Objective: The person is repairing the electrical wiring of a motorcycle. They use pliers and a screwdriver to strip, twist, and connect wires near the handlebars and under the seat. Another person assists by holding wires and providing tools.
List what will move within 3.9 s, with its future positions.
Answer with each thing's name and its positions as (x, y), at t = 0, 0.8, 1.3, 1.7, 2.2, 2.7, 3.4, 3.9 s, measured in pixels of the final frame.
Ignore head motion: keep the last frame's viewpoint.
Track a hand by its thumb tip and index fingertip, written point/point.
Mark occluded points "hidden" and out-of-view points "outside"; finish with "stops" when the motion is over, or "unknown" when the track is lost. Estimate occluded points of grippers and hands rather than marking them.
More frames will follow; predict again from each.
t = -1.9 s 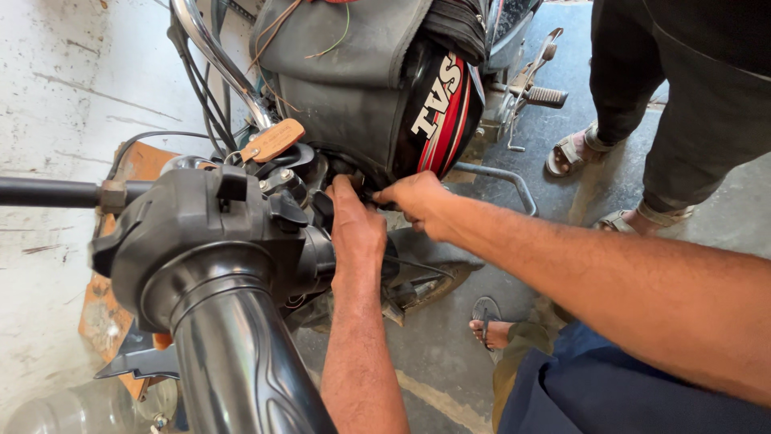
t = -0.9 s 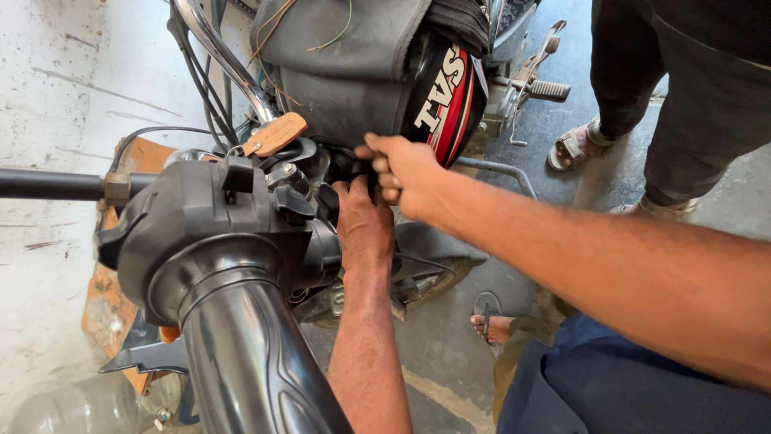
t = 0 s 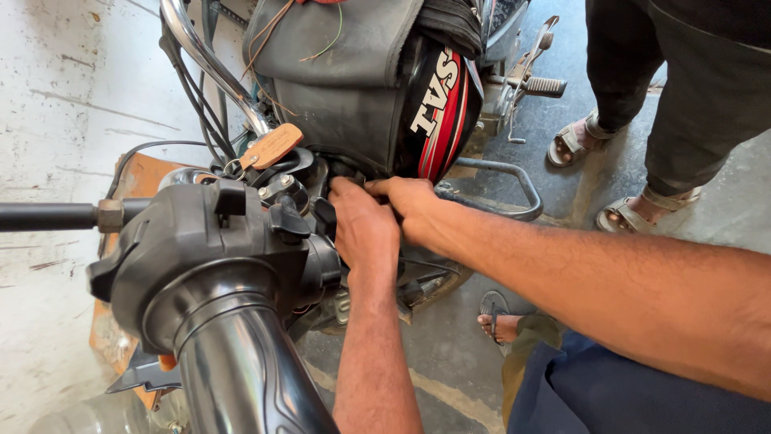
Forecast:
left hand: (381, 199)/(354, 187) (360, 185)/(353, 192) (360, 185)/(347, 188) (369, 186)/(359, 171) (375, 186)/(362, 186) (378, 202)/(357, 190) (363, 202)/(355, 185) (365, 197)/(357, 183)
right hand: (366, 185)/(368, 193) (382, 186)/(382, 193) (366, 182)/(364, 190) (373, 174)/(369, 179) (372, 185)/(361, 199) (371, 199)/(368, 199) (363, 192)/(366, 192) (358, 189)/(370, 204)

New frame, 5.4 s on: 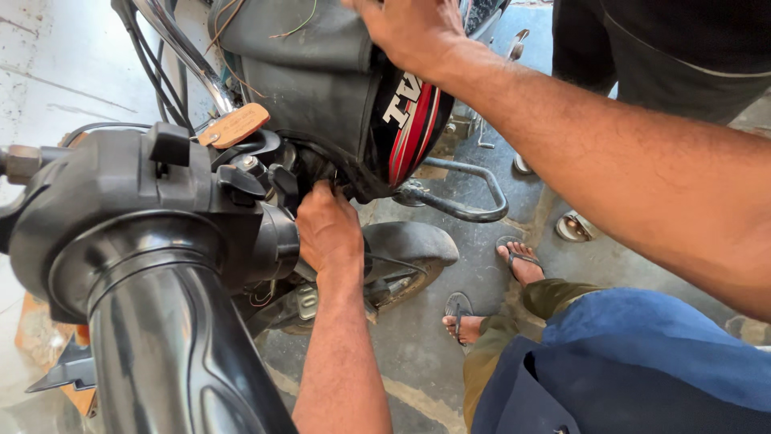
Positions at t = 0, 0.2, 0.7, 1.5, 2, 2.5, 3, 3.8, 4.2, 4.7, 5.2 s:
bundle of colored wires: (334, 182) (319, 179) (325, 210) (342, 203) (342, 194) (341, 195) (344, 196) (344, 194) (340, 189) (336, 191) (343, 191)
left hand: (340, 191)/(332, 190) (340, 193)/(328, 195) (354, 235)/(342, 233) (332, 205)/(324, 201) (346, 194)/(336, 193) (330, 191)/(330, 198) (344, 191)/(341, 193) (328, 194)/(341, 201) (330, 196)/(340, 195) (316, 192)/(339, 215) (327, 188)/(339, 207)
right hand: (354, 13)/(369, 13) (356, 45)/(361, 36) (360, 104)/(369, 65) (354, 199)/(354, 190) (357, 183)/(357, 184) (343, 181)/(342, 181) (354, 184)/(353, 184) (357, 180)/(358, 182) (350, 186)/(348, 187) (342, 188)/(356, 184) (352, 180)/(349, 183)

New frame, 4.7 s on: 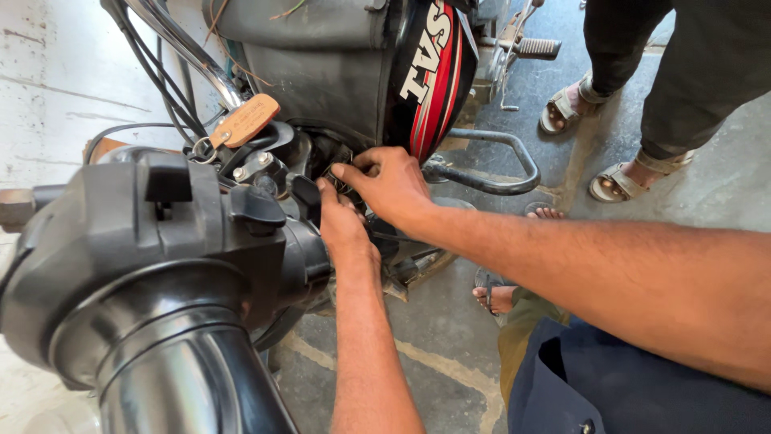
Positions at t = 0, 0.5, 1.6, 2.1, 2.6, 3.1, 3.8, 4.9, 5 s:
left hand: (319, 179)/(343, 203) (329, 174)/(343, 194) (324, 175)/(349, 200) (318, 180)/(342, 192) (339, 182)/(359, 193) (335, 183)/(352, 192) (325, 187)/(345, 204) (326, 183)/(345, 195) (321, 182)/(341, 196)
right hand: (344, 174)/(360, 169) (355, 165)/(352, 168) (359, 163)/(358, 168) (370, 163)/(371, 154) (361, 170)/(348, 155) (345, 177)/(356, 169) (367, 187)/(370, 180) (360, 178)/(361, 178) (364, 178)/(362, 175)

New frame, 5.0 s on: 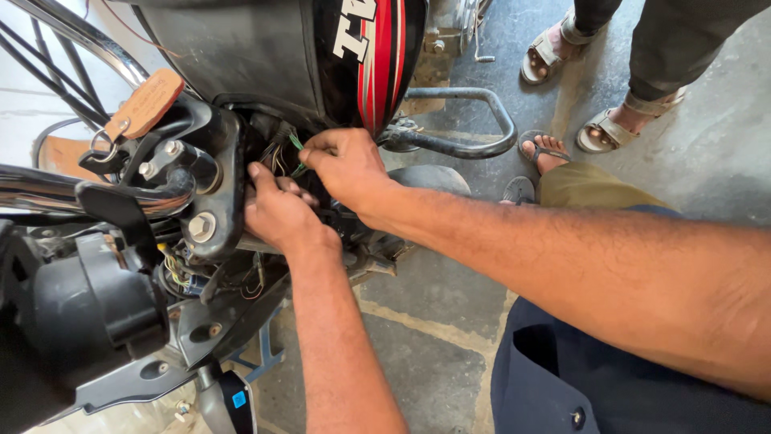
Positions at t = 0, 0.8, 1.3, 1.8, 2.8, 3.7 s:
left hand: (253, 163)/(277, 178) (316, 181)/(287, 173) (267, 159)/(265, 158) (267, 158)/(269, 157) (280, 159)/(278, 157) (271, 159)/(268, 156)
right hand: (304, 154)/(305, 151) (309, 149)/(305, 150) (316, 176)/(306, 173) (312, 171)/(308, 170) (293, 146)/(304, 146) (315, 148)/(299, 147)

